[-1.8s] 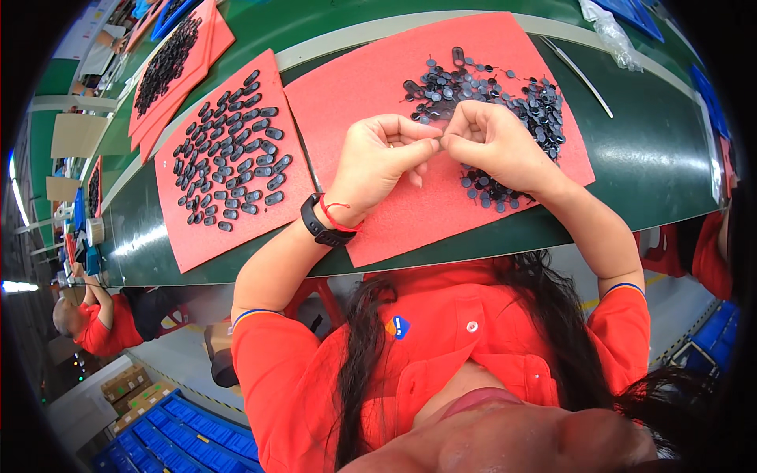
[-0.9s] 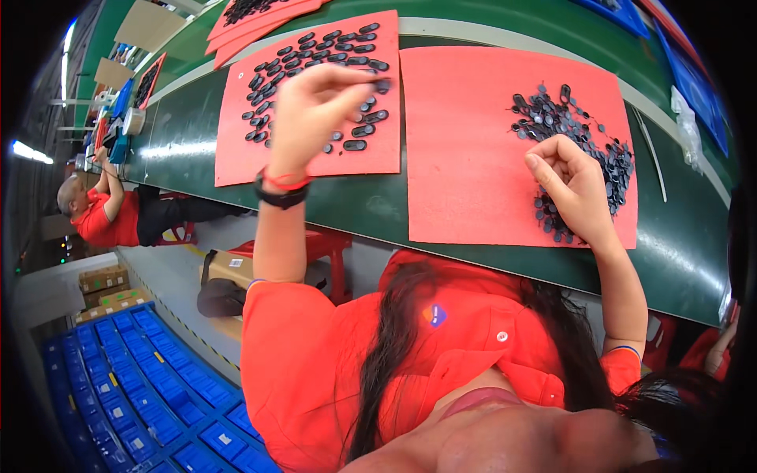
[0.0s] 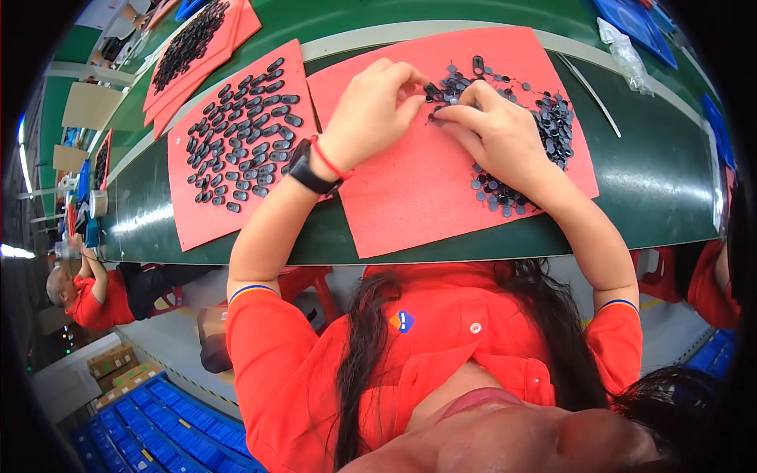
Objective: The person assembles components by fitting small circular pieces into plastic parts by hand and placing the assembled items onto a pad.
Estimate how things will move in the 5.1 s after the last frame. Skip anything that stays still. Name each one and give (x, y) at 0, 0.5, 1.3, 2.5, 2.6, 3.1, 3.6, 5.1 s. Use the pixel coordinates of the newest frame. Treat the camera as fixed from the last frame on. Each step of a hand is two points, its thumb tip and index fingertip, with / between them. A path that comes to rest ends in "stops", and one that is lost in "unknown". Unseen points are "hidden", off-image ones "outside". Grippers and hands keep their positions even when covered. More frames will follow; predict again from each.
black oval plastic part: (431, 90) (433, 93) (439, 130) (442, 146) (442, 146) (445, 149) (459, 144) hidden
small dark round piece: hidden hidden (442, 129) (443, 145) (443, 146) (447, 149) hidden hidden
left hand: (421, 97)/(423, 78) (427, 93)/(425, 84) (432, 133)/(438, 123) (436, 141)/(440, 135) (437, 142)/(441, 135) (438, 144)/(443, 138) (450, 143)/(451, 141) (351, 73)/(349, 57)
right hand: (454, 124)/(449, 113) (470, 119)/(467, 111) (461, 132)/(461, 126) (453, 144)/(455, 145) (453, 144)/(457, 146) (455, 146)/(462, 150) (464, 143)/(475, 145) (483, 128)/(482, 116)

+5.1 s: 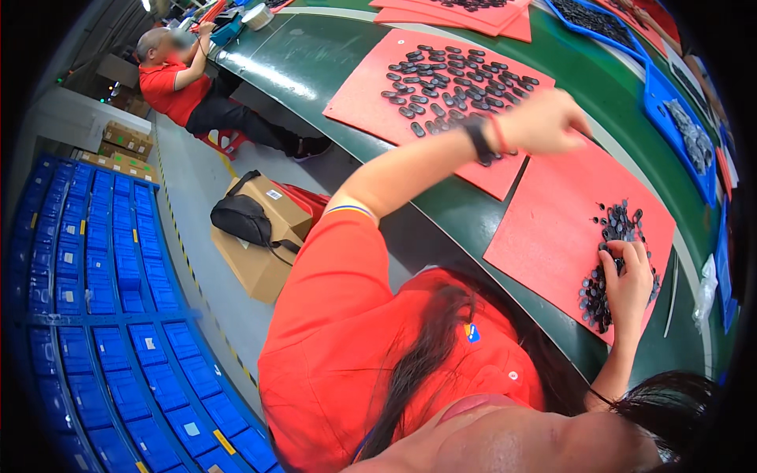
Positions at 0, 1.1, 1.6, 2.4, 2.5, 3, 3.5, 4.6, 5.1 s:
black oval plastic part: hidden hidden (594, 207) (610, 219) (605, 216) (608, 226) (603, 226) (598, 230) (596, 233)
left hand: (577, 141)/(581, 129) (614, 230)/(613, 223) (600, 202)/(604, 199) (603, 215)/(606, 213) (603, 216)/(605, 212) (605, 225)/(607, 223) (597, 217)/(601, 216) (596, 225)/(601, 223) (596, 228)/(601, 225)
right hand: (610, 251)/(616, 243) (619, 243)/(622, 240) (624, 237)/(628, 231) (610, 253)/(613, 249) (611, 250)/(614, 246) (618, 240)/(616, 235) (619, 235)/(618, 222) (608, 234)/(609, 238) (607, 234)/(605, 242)

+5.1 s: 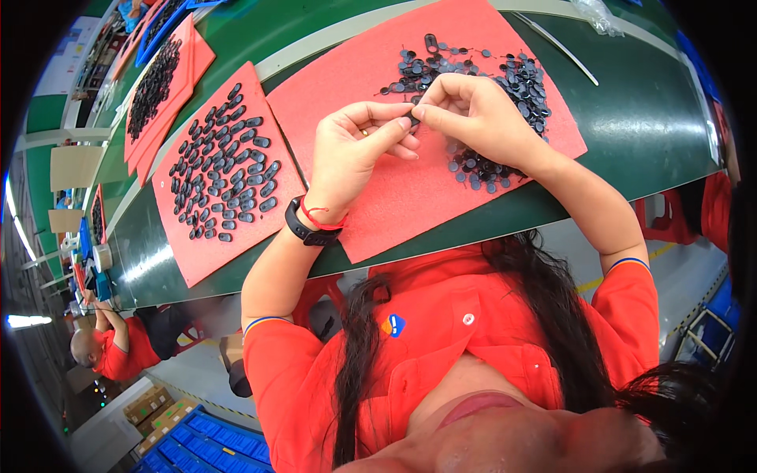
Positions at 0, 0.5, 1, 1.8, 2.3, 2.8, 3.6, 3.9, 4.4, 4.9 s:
black oval plastic part: (412, 119) (414, 120) (412, 123) (417, 129) (420, 124) (432, 123) (166, 181) hidden hidden hidden
left hand: (403, 119)/(409, 106) (404, 120)/(411, 108) (403, 122)/(409, 112) (410, 128)/(412, 123) (411, 125)/(415, 116) (420, 123)/(420, 118) (164, 179)/(163, 177) (165, 187)/(159, 187) outside outside
right hand: (421, 108)/(432, 111) (422, 110)/(439, 117) (421, 118)/(427, 123) (424, 127)/(432, 129) (427, 119)/(435, 124) (434, 121)/(442, 124) (424, 124)/(422, 119) (425, 110)/(423, 97) (428, 110)/(425, 99) (433, 112)/(433, 103)

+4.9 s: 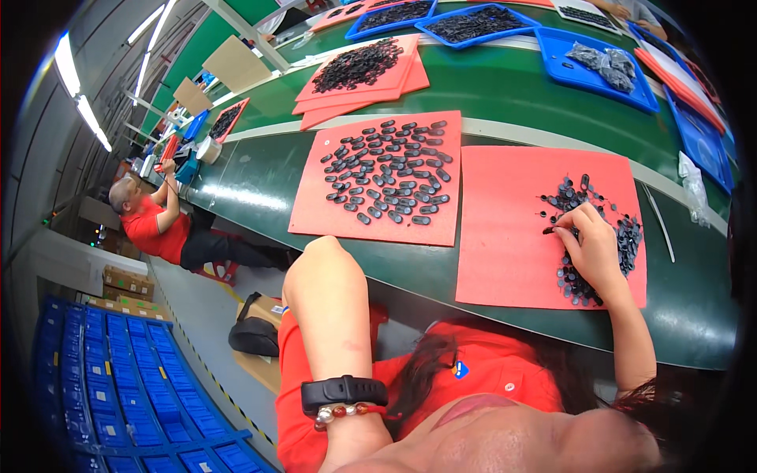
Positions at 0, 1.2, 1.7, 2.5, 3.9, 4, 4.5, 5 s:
black oval plastic part: (549, 231) hidden (550, 219) (542, 213) (515, 218) (511, 230) (507, 237) (518, 203)
left hand: outside/(331, 468) (552, 230)/(551, 227) (550, 227)/(550, 221) (538, 213)/(541, 208) (516, 218)/(522, 213) (513, 227)/(519, 222) (511, 232)/(517, 226) (521, 199)/(523, 194)
right hand: (564, 229)/(568, 223) (583, 210)/(578, 203) (587, 212)/(589, 206) (595, 212)/(598, 208) (584, 203)/(593, 205) (583, 207)/(594, 210) (599, 211)/(603, 197) (569, 207)/(570, 201)

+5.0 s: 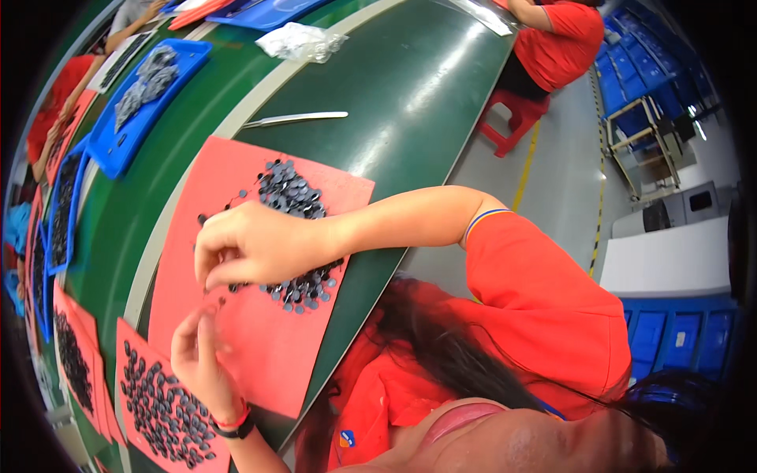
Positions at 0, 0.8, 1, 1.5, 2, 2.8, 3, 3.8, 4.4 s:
black oval plastic part: (209, 312) (221, 290) (227, 295) (228, 294) (230, 295) (235, 297) (237, 298) (241, 298) (246, 297)
small dark round piece: hidden (221, 287) (227, 292) (228, 291) (230, 293) (236, 295) (237, 296) (241, 297) (246, 296)
left hand: (203, 315)/(201, 304) (216, 298)/(214, 279) (220, 299)/(219, 283) (222, 301)/(222, 287) (225, 302)/(223, 288) (229, 306)/(227, 292) (232, 305)/(230, 292) (236, 305)/(235, 293) (241, 302)/(238, 291)
right hand: (216, 281)/(211, 275) (227, 277)/(227, 269) (230, 282)/(230, 272) (232, 281)/(234, 273) (232, 281)/(234, 274) (239, 293)/(244, 290) (241, 292)/(247, 288) (244, 293)/(251, 288) (246, 293)/(254, 287)

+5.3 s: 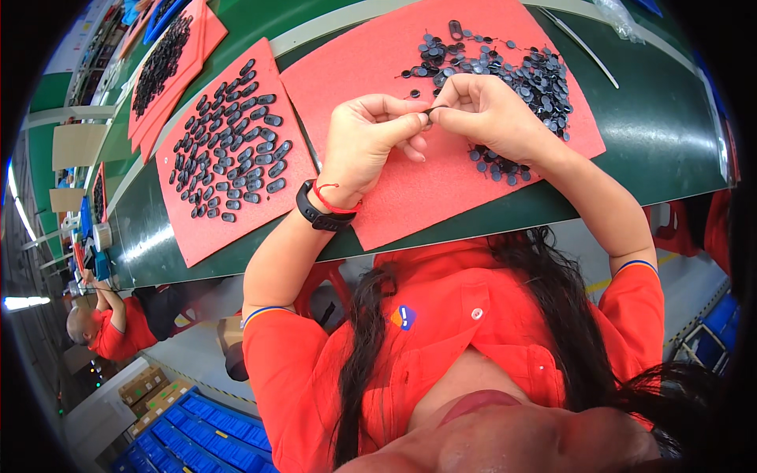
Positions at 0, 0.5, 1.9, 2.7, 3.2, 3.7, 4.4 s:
black oval plastic part: (427, 117) (429, 116) (254, 115) hidden hidden hidden hidden
black oval plastic part: (455, 30) (455, 30) (455, 30) (455, 30) (447, 24) (405, 71) (403, 86)
right hand: (436, 114)/(440, 116) (437, 113)/(444, 116) (443, 110)/(440, 111) (465, 66)/(466, 58) (444, 89)/(441, 71) (456, 75)/(454, 65) (452, 94)/(453, 84)

